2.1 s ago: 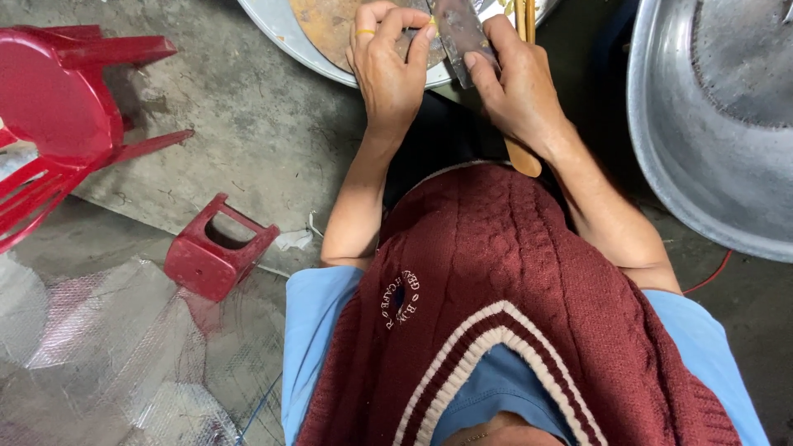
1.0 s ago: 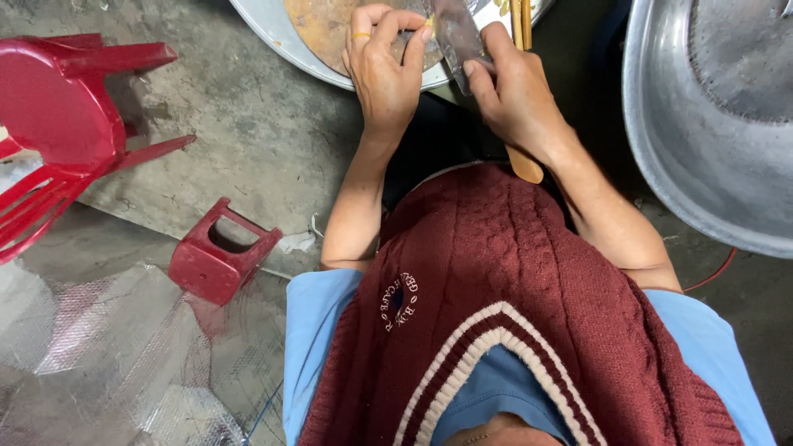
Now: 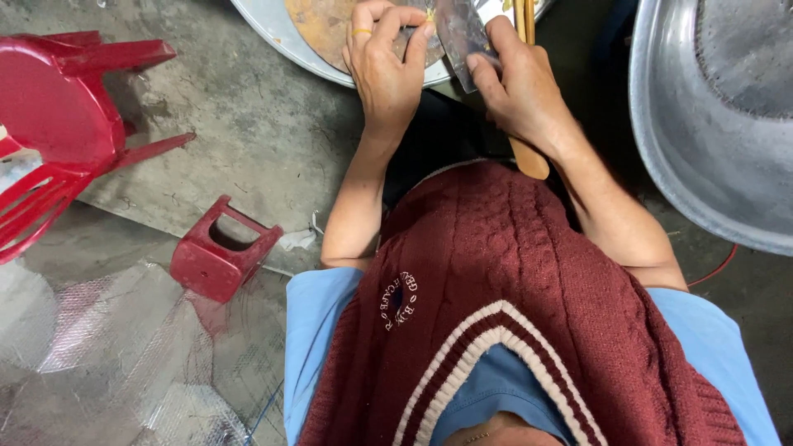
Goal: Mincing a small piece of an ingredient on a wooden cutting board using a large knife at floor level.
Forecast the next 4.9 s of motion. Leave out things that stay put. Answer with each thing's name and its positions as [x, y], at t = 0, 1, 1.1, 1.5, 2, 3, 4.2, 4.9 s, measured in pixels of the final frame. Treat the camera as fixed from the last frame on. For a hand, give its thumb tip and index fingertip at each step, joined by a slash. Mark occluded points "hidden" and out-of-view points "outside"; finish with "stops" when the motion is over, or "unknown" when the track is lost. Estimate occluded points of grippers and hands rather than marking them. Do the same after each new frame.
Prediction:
large knife with wooden handle: [475, 62] [490, 62] [498, 60] [517, 47] [539, 38] [530, 51] [542, 52] [502, 62]
small yellow piece of ginger: [429, 17] [429, 26] [429, 27] [433, 30] [433, 30] [433, 30] [433, 30] [441, 46]
left hand: [432, 28]/[425, 23] [422, 23]/[420, 10] stops
right hand: [478, 60]/[484, 48] [494, 64]/[500, 50] [498, 62]/[500, 48] [515, 40]/[521, 9] [537, 27]/[542, 13] [533, 41]/[531, 39] [548, 46]/[550, 34] [499, 71]/[508, 71]

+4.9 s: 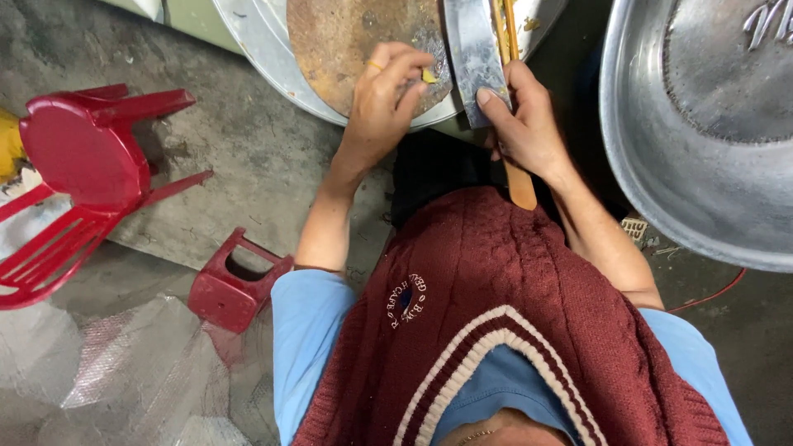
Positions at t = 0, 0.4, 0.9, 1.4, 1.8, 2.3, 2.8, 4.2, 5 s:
large knife with wooden handle: [483, 87] [461, 84] [463, 88] [465, 93] [448, 86] [436, 79] [425, 86] stops
small yellow piece of ginger: [429, 76] [417, 64] [409, 56] [415, 63] [418, 64] [420, 66] hidden hidden hidden
left hand: [421, 87]/[429, 63] [412, 73]/[403, 67] [398, 64]/[399, 60] [412, 70]/[406, 66] [419, 72]/[411, 68] [419, 74]/[411, 72] stops
right hand: [481, 94]/[489, 95] [461, 91]/[470, 83] [461, 89]/[471, 86] [463, 95]/[471, 91] [454, 102]/[450, 90] [459, 107]/[451, 90] [452, 118]/[446, 90] [447, 103]/[440, 81] [451, 110]/[445, 94]

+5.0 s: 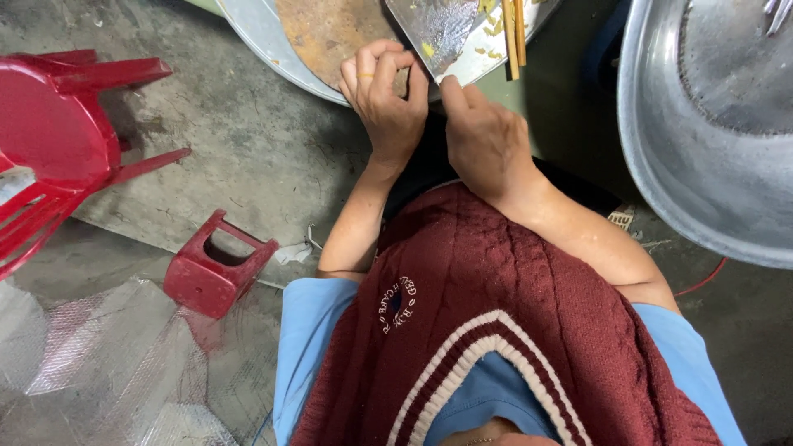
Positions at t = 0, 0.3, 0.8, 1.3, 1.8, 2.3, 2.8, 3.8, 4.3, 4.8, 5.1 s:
large knife with wooden handle: [431, 74] [433, 71] [434, 70] [433, 71] [428, 67] [422, 72] [420, 65] [448, 80] [432, 77] [430, 67] [429, 67]
left hand: [418, 62]/[414, 62] [420, 60]/[414, 59] [415, 57]/[410, 55] [411, 57]/[406, 49] [408, 59]/[402, 44] [401, 61]/[401, 52] [407, 61]/[404, 52] [406, 55]/[408, 37] [414, 56]/[408, 46] stops
right hand: [460, 102]/[454, 84] [456, 97]/[448, 69] [452, 95]/[451, 90] [463, 104]/[453, 73] [453, 96]/[444, 64] [456, 100]/[443, 73] [450, 98]/[440, 61] [461, 97]/[456, 93] [455, 107]/[448, 80] [456, 96]/[446, 68] [454, 96]/[447, 71]

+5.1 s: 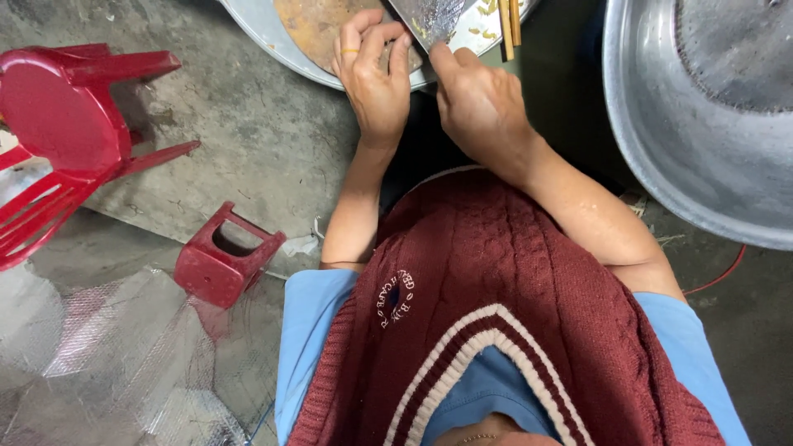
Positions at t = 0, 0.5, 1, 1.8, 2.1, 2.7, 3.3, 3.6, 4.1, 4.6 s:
large knife with wooden handle: [424, 47] [427, 51] [424, 55] [421, 53] [418, 52] [411, 35] [412, 49] stops
right hand: [450, 77]/[443, 51] [450, 82]/[442, 52] [448, 85]/[442, 56] [451, 82]/[441, 60] [448, 84]/[438, 48] [439, 75]/[435, 62] [435, 77]/[420, 54] [432, 60]/[421, 57] [428, 61]/[417, 52] [436, 73]/[426, 65]

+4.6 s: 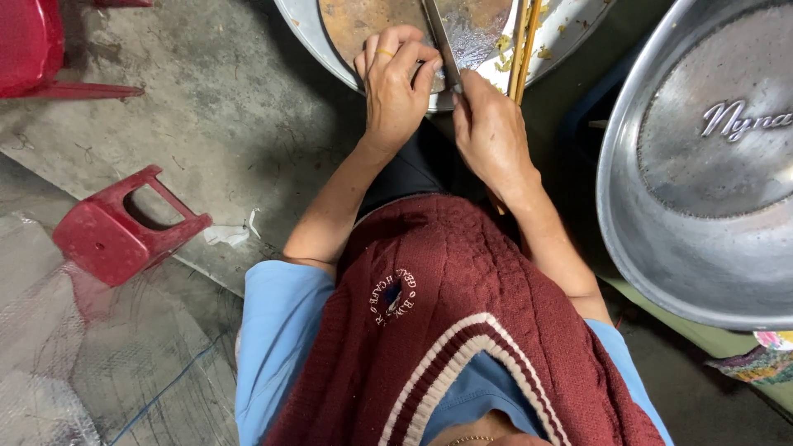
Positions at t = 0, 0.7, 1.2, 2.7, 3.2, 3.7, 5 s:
large knife with wooden handle: [452, 72] [463, 75] [463, 80] [489, 76] [489, 84] [476, 82] [481, 86]
small yellow piece of ginger: [439, 56] [436, 55] [446, 59] [445, 61] [446, 52] [452, 52] [455, 61]
left hand: [438, 63]/[434, 61] [437, 61]/[437, 52] [443, 65]/[435, 61] [446, 66]/[444, 57] [439, 51]/[454, 42] [446, 59]/[443, 56] [451, 65]/[447, 62]
right hand: [462, 103]/[457, 93] [469, 108]/[466, 89] [472, 111]/[467, 97] [491, 81]/[498, 85] [491, 91]/[497, 93] [474, 84]/[488, 83] [483, 91]/[494, 85]

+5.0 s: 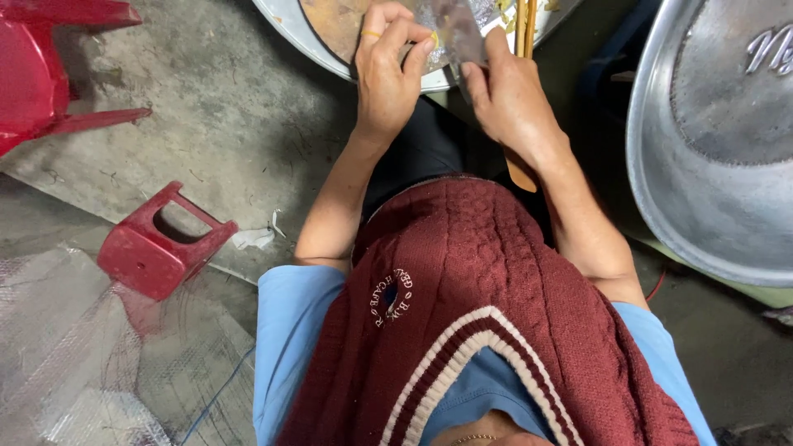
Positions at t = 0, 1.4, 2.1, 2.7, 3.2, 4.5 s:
large knife with wooden handle: [470, 59] [489, 74] [478, 64] [476, 81] [493, 77] [482, 76]
left hand: [431, 42]/[425, 41] [434, 43]/[426, 40] [437, 46]/[430, 44] [437, 45]/[439, 34] [436, 46]/[437, 24] [442, 52]/[437, 46]
right hand: [472, 65]/[484, 57] [489, 71]/[497, 70] [487, 75]/[499, 71] [482, 85]/[495, 82] [493, 77]/[506, 78] [483, 74]/[498, 70]

